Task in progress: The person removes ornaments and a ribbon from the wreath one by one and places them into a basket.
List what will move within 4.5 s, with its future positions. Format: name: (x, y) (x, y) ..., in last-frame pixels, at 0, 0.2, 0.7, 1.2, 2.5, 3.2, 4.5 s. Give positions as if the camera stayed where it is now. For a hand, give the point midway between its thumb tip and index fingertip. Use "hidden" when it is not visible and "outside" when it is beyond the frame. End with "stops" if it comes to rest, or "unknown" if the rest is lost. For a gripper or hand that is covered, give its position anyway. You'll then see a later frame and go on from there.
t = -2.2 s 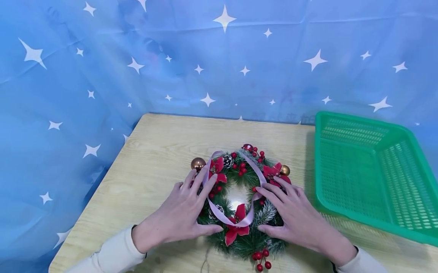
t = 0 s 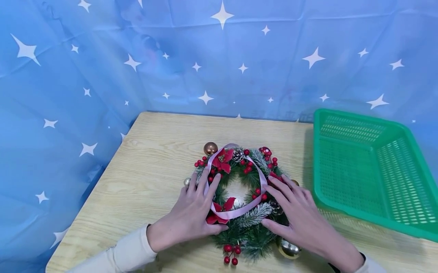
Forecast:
large silver ball ornament: (289, 247) (287, 248) (288, 242) (288, 242) (324, 194) (339, 175) (336, 183)
right hand: (267, 202) (273, 208) (283, 230) (284, 243) (328, 194) (343, 174) (339, 183)

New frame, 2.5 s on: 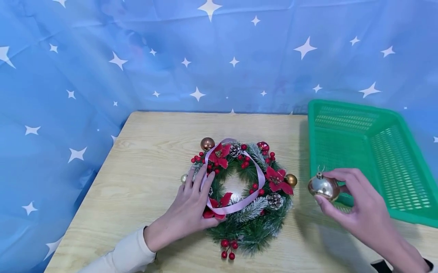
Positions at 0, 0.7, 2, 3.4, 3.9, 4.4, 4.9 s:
large silver ball ornament: (323, 188) (336, 167) (333, 175) (326, 167) stops
red ball ornament with white dots: (263, 148) (263, 148) (263, 148) (263, 148) (263, 148) (269, 151) (271, 152)
right hand: (327, 187) (340, 165) (336, 174) (329, 171) (301, 188) (274, 200) (264, 204)

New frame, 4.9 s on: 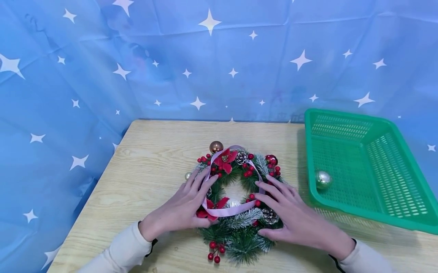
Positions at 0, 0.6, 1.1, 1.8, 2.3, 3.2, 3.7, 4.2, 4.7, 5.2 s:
small gold ball ornament: (290, 193) (290, 193) (290, 193) (290, 193) (290, 193) (290, 193) (290, 193) (283, 225) (285, 224) (290, 216)
red ball ornament with white dots: (272, 161) (274, 162) (278, 164) (280, 169) (280, 170) (282, 178) stops
left hand: (221, 198) (225, 200) (226, 205) (222, 201) (221, 197) (224, 199) (222, 197) stops
right hand: (260, 212) (258, 210) (258, 212) (264, 201) (262, 204) (263, 204) (279, 208) (284, 222) (285, 226) (292, 218)

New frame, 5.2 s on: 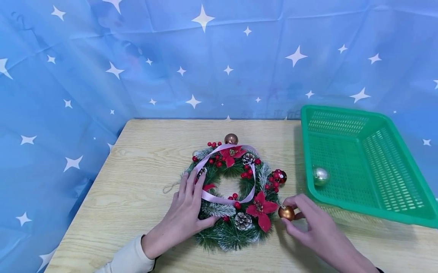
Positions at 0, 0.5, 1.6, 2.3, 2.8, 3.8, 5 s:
small gold ball ornament: (287, 213) (298, 200) (340, 173) (346, 178) (345, 183) (333, 180) (333, 180)
right hand: (289, 216) (302, 203) (344, 175) (348, 180) (347, 184) (344, 185) (293, 189)

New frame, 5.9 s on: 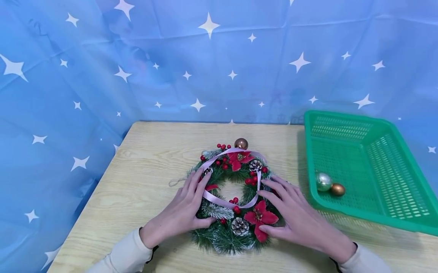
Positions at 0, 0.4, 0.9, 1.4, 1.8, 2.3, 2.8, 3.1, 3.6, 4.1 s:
red ball ornament with white dots: (287, 186) (288, 187) (287, 191) (286, 195) (286, 194) hidden hidden hidden (277, 221) (281, 222)
left hand: (218, 195) (218, 197) (224, 203) (223, 200) (225, 199) (223, 199) (217, 196) stops
right hand: (263, 210) (260, 210) (256, 213) (253, 214) (254, 213) (255, 211) (254, 212) (252, 214) (264, 215) (281, 219)

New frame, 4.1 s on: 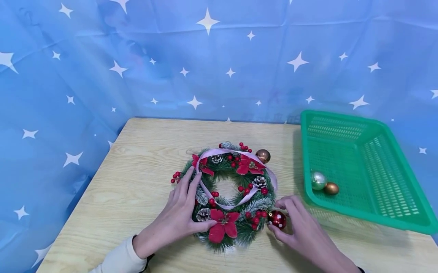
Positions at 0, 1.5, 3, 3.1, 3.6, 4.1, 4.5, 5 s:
red ball ornament with white dots: (277, 220) (338, 178) (352, 184) (352, 184) (350, 185) (347, 171) stops
right hand: (278, 218) (340, 181) (350, 186) (349, 186) (350, 182) (341, 174) (308, 180) (273, 205)

